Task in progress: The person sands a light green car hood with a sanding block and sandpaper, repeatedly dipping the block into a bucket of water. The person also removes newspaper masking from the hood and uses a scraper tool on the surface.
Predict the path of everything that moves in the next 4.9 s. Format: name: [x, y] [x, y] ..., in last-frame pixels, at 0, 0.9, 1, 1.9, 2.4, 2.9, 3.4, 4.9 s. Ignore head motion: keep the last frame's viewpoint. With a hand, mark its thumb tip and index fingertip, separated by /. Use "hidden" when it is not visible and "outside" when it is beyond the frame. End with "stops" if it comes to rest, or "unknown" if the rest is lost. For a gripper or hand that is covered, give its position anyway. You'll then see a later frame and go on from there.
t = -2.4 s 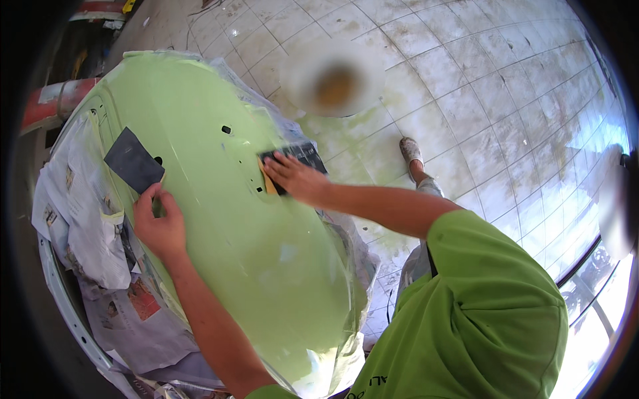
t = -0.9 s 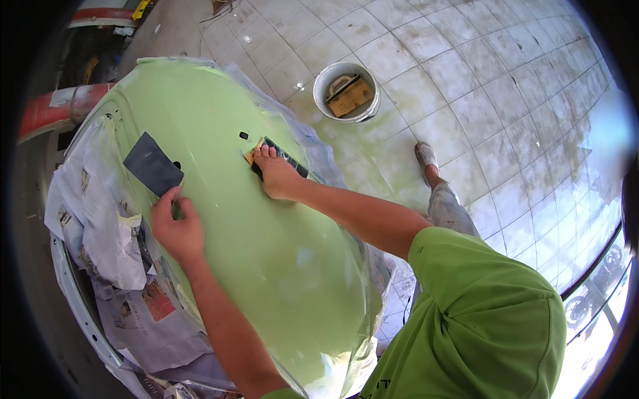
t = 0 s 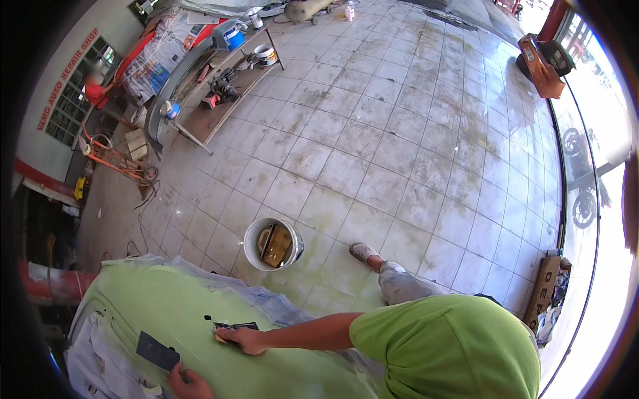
wet black sandpaper with orange sanding block: [234, 330] [244, 309] [246, 312] [263, 336] [240, 325] [260, 337] [246, 327] [277, 344]
right hand: [232, 343]/[214, 333] [242, 324]/[223, 313] [244, 324]/[226, 312] [280, 343]/[246, 334] [251, 344]/[221, 325] [265, 351]/[238, 338] [250, 341]/[225, 328] [280, 356]/[260, 349]

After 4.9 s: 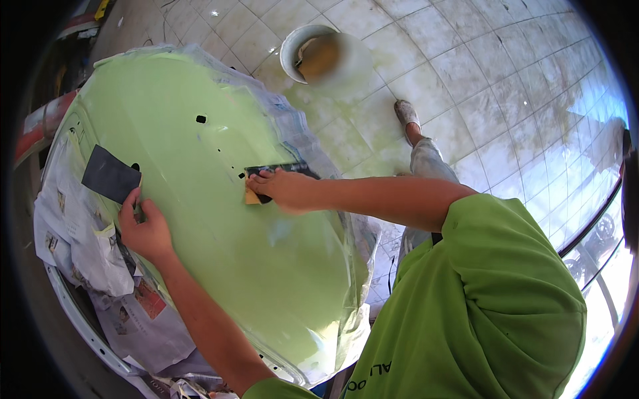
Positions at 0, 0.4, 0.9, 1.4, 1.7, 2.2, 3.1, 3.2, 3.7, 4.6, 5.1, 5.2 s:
wet black sandpaper with orange sanding block: [277, 182] [271, 150] [260, 124] [279, 155] [256, 158] [234, 152] [249, 124] [261, 120] [260, 169] [287, 159] [324, 37] [322, 39]
dark grey sandpaper with yellow pad: [111, 176] [111, 174] [110, 173] [109, 176] [109, 175] [109, 177] [112, 171] [113, 161] [122, 161] [112, 171] hidden hidden
right hand: [274, 199]/[254, 182] [268, 171]/[242, 155] [263, 146]/[232, 134] [270, 173]/[244, 157] [252, 176]/[227, 157] [242, 171]/[207, 151] [239, 149]/[220, 130] [239, 145]/[230, 124] [261, 185]/[234, 164] [308, 161]/[276, 165] [333, 38]/[335, 26] [338, 70]/[339, 67]

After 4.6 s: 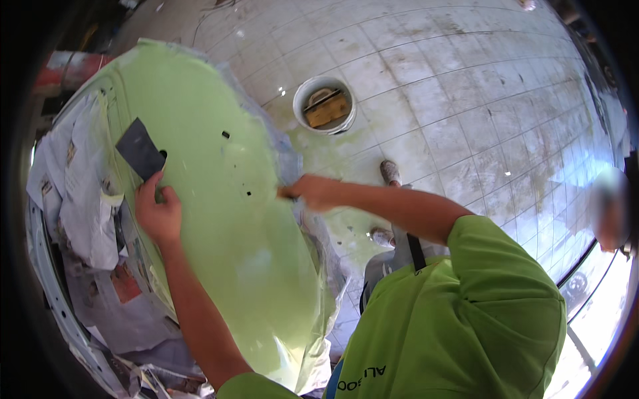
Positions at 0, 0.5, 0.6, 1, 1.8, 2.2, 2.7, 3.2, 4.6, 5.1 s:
wet black sandpaper with orange sanding block: [290, 193] [339, 93] stops
dark grey sandpaper with yellow pad: [140, 150] hidden hidden hidden [115, 180] [116, 171] [115, 171] [164, 193] [348, 79] [136, 66]
right hand: [307, 198]/[279, 195] [345, 95]/[350, 84] [341, 124]/[343, 121] [325, 118]/[326, 123] [233, 177]/[233, 144] [253, 206]/[260, 176] [245, 180]/[261, 164] [272, 162]/[263, 156] [342, 84]/[341, 84] [133, 70]/[135, 67]

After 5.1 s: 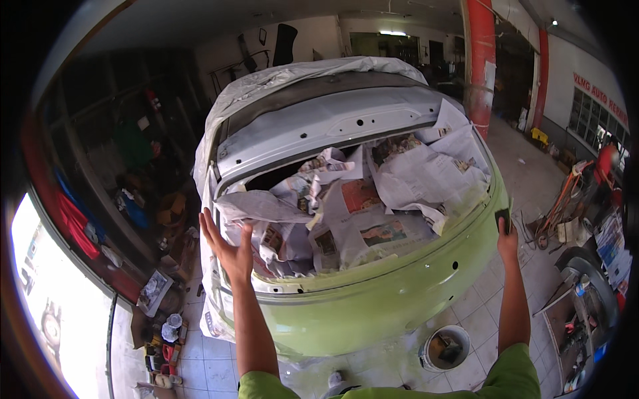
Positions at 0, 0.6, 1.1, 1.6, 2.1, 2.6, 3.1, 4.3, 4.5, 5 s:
dark grey sandpaper with yellow pad: [503, 220] [302, 123] [272, 129] [252, 137] [231, 145] [267, 115] [231, 142] [350, 100] [276, 118] [290, 113]
left hand: [264, 226]/[228, 207] [292, 229]/[288, 221] [254, 195]/[233, 174] [253, 193]/[228, 176] [250, 194]/[227, 178] [246, 195]/[225, 178] [249, 193]/[227, 176] [235, 202]/[220, 183] [225, 207]/[212, 191] [237, 198]/[225, 183]
right hand: [502, 221]/[502, 217] [298, 127]/[308, 114] [268, 136]/[278, 126] [248, 143]/[257, 133] [234, 148]/[243, 144] [266, 129]/[271, 126] [230, 151]/[232, 142] [341, 108]/[338, 105] [285, 123]/[286, 124] [299, 112]/[300, 109]

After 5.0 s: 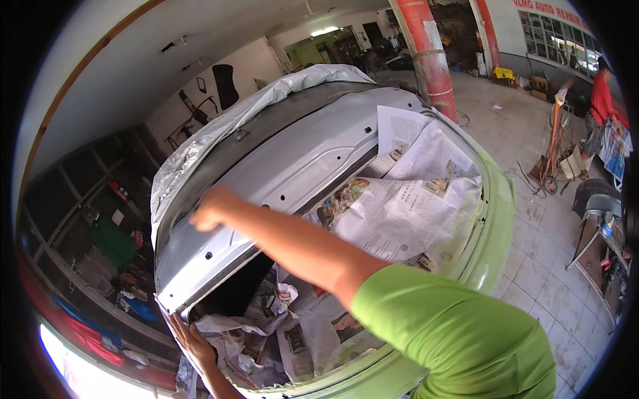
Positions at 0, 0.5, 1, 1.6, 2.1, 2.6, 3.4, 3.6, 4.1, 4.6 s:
dark grey sandpaper with yellow pad: [198, 211] [258, 148] [315, 129] [264, 195] [270, 195] [326, 135] [270, 145] [354, 91] [340, 103] [388, 87]
left hand: [192, 320]/[175, 308] [192, 326]/[175, 314] [194, 324]/[176, 312] [195, 321]/[177, 310] [196, 319]/[178, 307] [196, 316]/[179, 306] [189, 327]/[173, 316] [184, 329]/[168, 317] [184, 334]/[169, 321] [190, 328]/[177, 317]
right hand: [205, 207]/[210, 197] [256, 164]/[260, 163] [301, 152]/[310, 151] [270, 212]/[249, 191] [261, 221]/[253, 190] [315, 149]/[319, 144] [286, 148]/[285, 148] [345, 109]/[344, 108] [355, 109]/[354, 106] [384, 101]/[383, 103]

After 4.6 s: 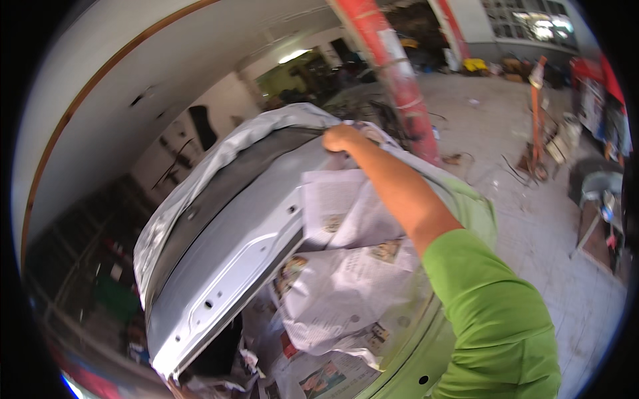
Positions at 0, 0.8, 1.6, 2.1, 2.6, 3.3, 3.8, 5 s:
dark grey sandpaper with yellow pad: [326, 133] [170, 266] [145, 344] [143, 345] [150, 350] [150, 334] [186, 306] [454, 185]
left hand: [179, 389]/[166, 380] [184, 386]/[166, 379] [186, 379]/[169, 372] [186, 381]/[168, 374] [185, 382]/[167, 375] [185, 383]/[167, 377] [183, 383]/[167, 376] [357, 211]/[356, 181]
right hand: [322, 152]/[324, 152] [169, 288]/[183, 278] [147, 350]/[145, 338] [148, 353]/[149, 343] [150, 355]/[144, 345] [152, 343]/[155, 334] [192, 312]/[179, 295] [450, 189]/[447, 188]

